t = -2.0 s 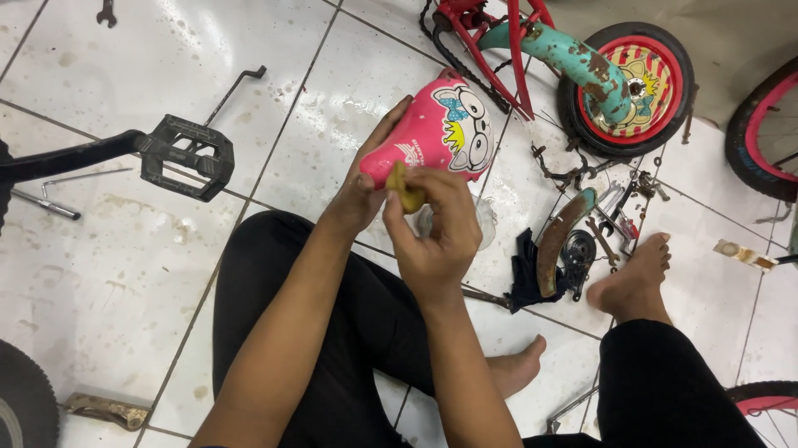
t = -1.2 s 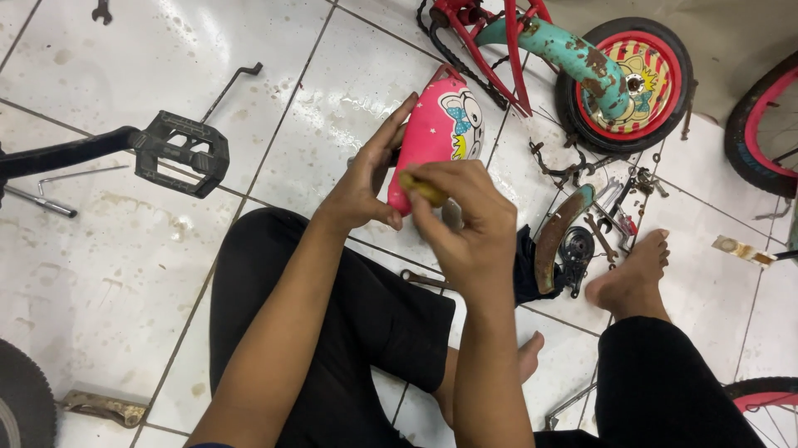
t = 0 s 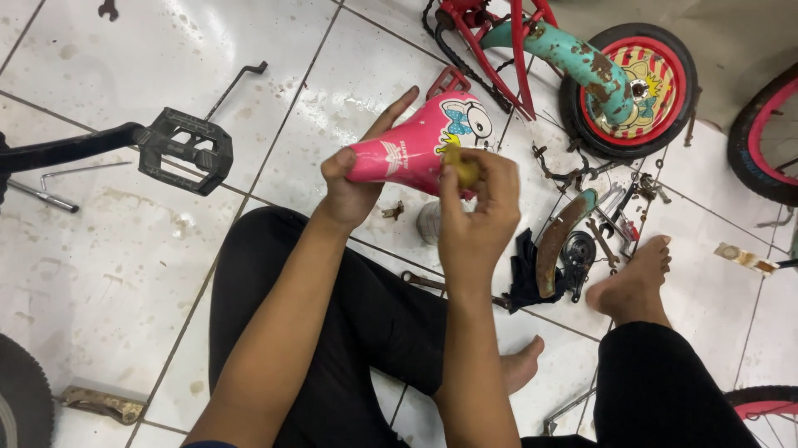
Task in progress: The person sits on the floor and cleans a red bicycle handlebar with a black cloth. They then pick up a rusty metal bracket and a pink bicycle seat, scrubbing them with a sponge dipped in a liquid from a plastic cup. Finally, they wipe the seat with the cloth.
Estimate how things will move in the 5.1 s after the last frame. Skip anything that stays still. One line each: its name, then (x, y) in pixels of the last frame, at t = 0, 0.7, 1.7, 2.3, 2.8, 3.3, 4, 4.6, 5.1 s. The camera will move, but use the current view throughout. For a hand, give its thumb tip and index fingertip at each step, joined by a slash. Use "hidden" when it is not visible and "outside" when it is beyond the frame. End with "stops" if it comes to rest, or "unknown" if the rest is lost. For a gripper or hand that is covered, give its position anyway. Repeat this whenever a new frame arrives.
pink bicycle seat: (424, 147) (424, 139) (415, 125) (433, 138) (419, 135) (427, 155) (420, 172) (433, 170) (415, 183)
yellow sponge: (460, 168) (395, 166) (470, 160) (403, 167) (440, 166) (428, 177) (451, 169) (424, 181) (457, 165)
left hand: (344, 154)/(409, 92) (350, 143)/(394, 88) (317, 135)/(383, 88) (338, 140)/(415, 142) (359, 158)/(406, 112) (374, 216)/(414, 111) (336, 221)/(409, 92) (382, 227)/(418, 104) (338, 226)/(407, 97)
right hand: (447, 166)/(460, 150) (389, 182)/(402, 161) (461, 160)/(470, 154) (393, 173)/(412, 162) (430, 169)/(440, 160) (413, 177)/(415, 160) (442, 169)/(440, 153) (420, 185)/(418, 170) (451, 165)/(450, 150)

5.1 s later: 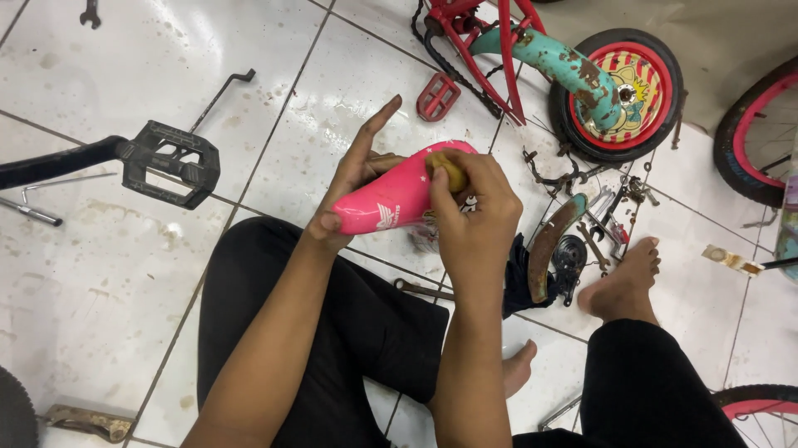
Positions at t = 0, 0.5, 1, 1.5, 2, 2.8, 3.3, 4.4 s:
pink bicycle seat: (405, 189) (414, 204) (415, 200) (423, 199) (413, 189) (409, 171) (410, 157) (405, 144)
yellow sponge: (448, 171) (460, 179) (438, 181) (487, 167) (461, 187) (443, 183) (435, 176) (437, 175)
left hand: (326, 237)/(396, 99) (343, 239)/(419, 120) (350, 241)/(419, 130) (351, 234)/(420, 131) (328, 233)/(390, 106) (338, 191)/(373, 91) (336, 187)/(360, 82) (327, 168)/(349, 75)
right hand: (442, 170)/(440, 155) (448, 174)/(447, 158) (429, 180)/(423, 168) (481, 166)/(480, 150) (448, 180)/(450, 168) (428, 184)/(440, 168) (423, 176)/(436, 165) (424, 176)/(436, 161)

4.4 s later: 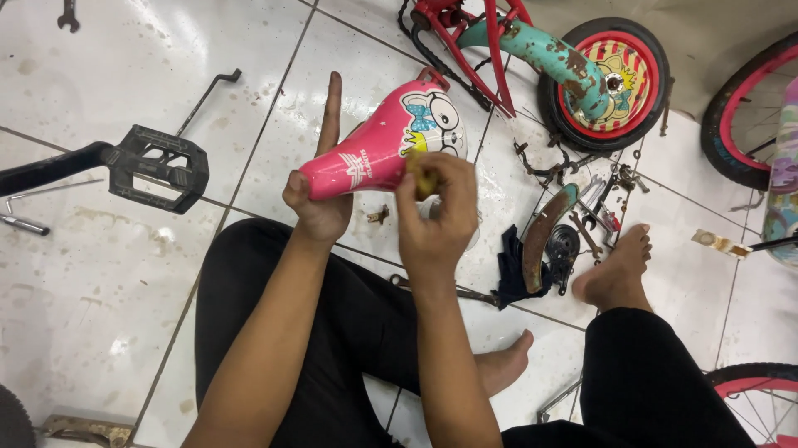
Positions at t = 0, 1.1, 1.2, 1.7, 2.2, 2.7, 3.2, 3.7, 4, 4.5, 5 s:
pink bicycle seat: (389, 147) (383, 138) (388, 140) (408, 164) (371, 147) (360, 133) (361, 136) (352, 136) (347, 136) (356, 141) (378, 128)
yellow sponge: (421, 175) (500, 168) (489, 166) (497, 174) (482, 160) (366, 188) (343, 224) (359, 208) (356, 236) (372, 201) (366, 190)
left hand: (311, 172)/(331, 80) (256, 147)/(334, 89) (261, 147)/(342, 93) (395, 195)/(400, 143) (358, 147)/(365, 125) (315, 125)/(341, 127) (330, 130)/(334, 131) (341, 132)/(334, 117) (351, 132)/(334, 119) (361, 136)/(341, 121) (337, 119)/(356, 121)
right hand: (408, 177)/(420, 162) (506, 165)/(515, 158) (495, 166)/(508, 159) (481, 166)/(497, 157) (485, 160)/(495, 147) (363, 196)/(373, 183) (339, 226)/(333, 226) (358, 217)/(356, 211) (354, 244)/(349, 241) (371, 209)/(369, 202) (364, 194)/(366, 190)

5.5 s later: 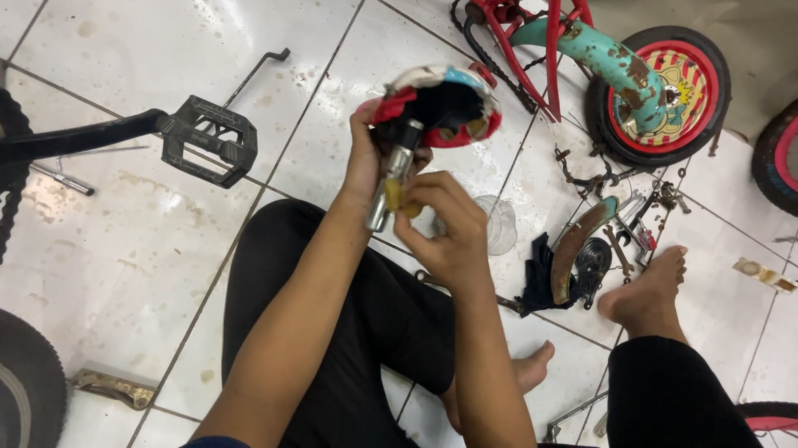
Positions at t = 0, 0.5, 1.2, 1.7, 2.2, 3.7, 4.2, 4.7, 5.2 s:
pink bicycle seat: (426, 109) (400, 95) (393, 93) (398, 94) (414, 101) (378, 98) (407, 99) (441, 92) (408, 100)
yellow sponge: (400, 197) (390, 217) (385, 222) (393, 219) (413, 177) (422, 178) (444, 172) (422, 178) (443, 175)
left hand: (369, 97)/(398, 113) (353, 109)/(382, 122) (340, 110)/(374, 122) (351, 117)/(376, 134) (354, 120)/(402, 139) (346, 104)/(352, 99) (407, 129)/(368, 73) (351, 107)/(381, 77) (372, 106)/(384, 89)
right hand: (397, 205)/(400, 205) (381, 224)/(388, 225) (376, 229)/(387, 224) (382, 224)/(392, 221) (410, 183)/(418, 179) (438, 173)/(427, 155) (425, 183)/(435, 150) (455, 181)/(429, 157) (442, 176)/(433, 159)

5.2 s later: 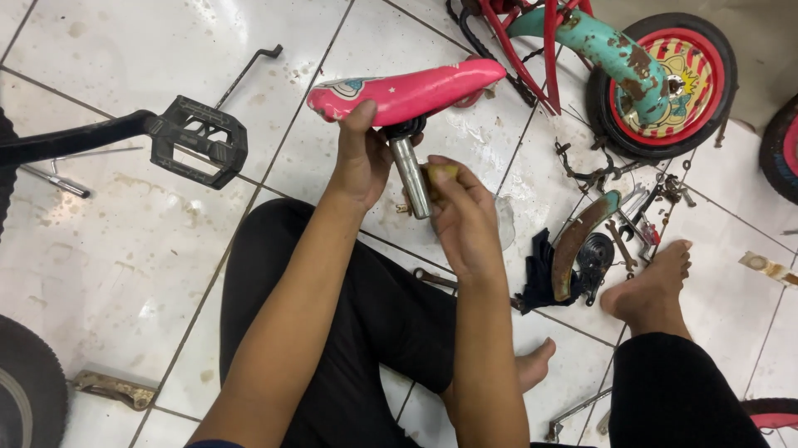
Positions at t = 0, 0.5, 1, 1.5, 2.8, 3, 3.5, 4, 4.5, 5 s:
pink bicycle seat: (405, 97) (426, 121) (430, 121) (412, 107) (413, 112) (440, 134) (431, 130) (406, 122) (404, 118) (418, 118)
yellow sponge: (443, 173) (421, 176) (429, 186) (430, 201) (425, 207) (437, 185) (434, 185) (481, 216) hidden hidden
black cloth: (539, 273) (539, 273) (539, 273) (539, 273) (539, 273) (539, 273) (539, 273) (539, 273) (539, 273) (567, 289)
left hand: (368, 105)/(381, 87) (433, 137)/(373, 94) (445, 135)/(374, 90) (417, 116)/(357, 90) (426, 123)/(357, 96) (448, 147)/(382, 102) (435, 137)/(376, 102) (408, 126)/(364, 101) (403, 131)/(365, 96) (403, 130)/(385, 104)
right hand: (441, 173)/(432, 156) (404, 183)/(415, 164) (419, 184)/(414, 179) (418, 207)/(418, 199) (417, 216)/(413, 205) (426, 182)/(422, 177) (424, 188)/(422, 180) (471, 227)/(474, 207) (547, 250)/(540, 250) (693, 261)/(692, 262)

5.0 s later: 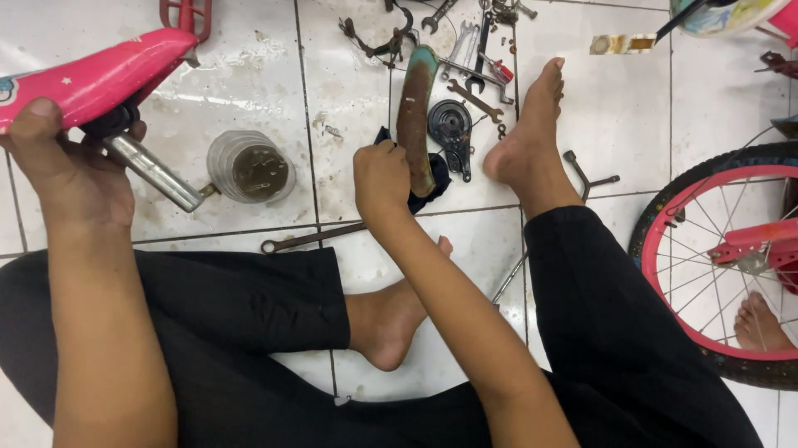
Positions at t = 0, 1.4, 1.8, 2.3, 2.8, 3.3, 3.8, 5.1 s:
pink bicycle seat: (87, 85) (65, 85) (57, 86) (36, 101) (50, 103) (145, 156) (168, 190) (138, 175)
black cloth: (418, 180) (397, 165) (378, 162) (383, 176) (391, 74) outside outside outside
left hand: (36, 115)/(46, 86) (24, 110)/(15, 81) (20, 110)/(24, 78) outside/(24, 79) outside/(3, 54) (59, 156)/(90, 103) (67, 168)/(92, 91) (37, 140)/(64, 97)
right hand: (519, 81)/(532, 81) (431, 120)/(420, 109) (387, 126)/(372, 102) (566, 73)/(554, 88) (438, 67)/outside (47, 124)/outside (62, 187)/outside (76, 197)/(26, 126)

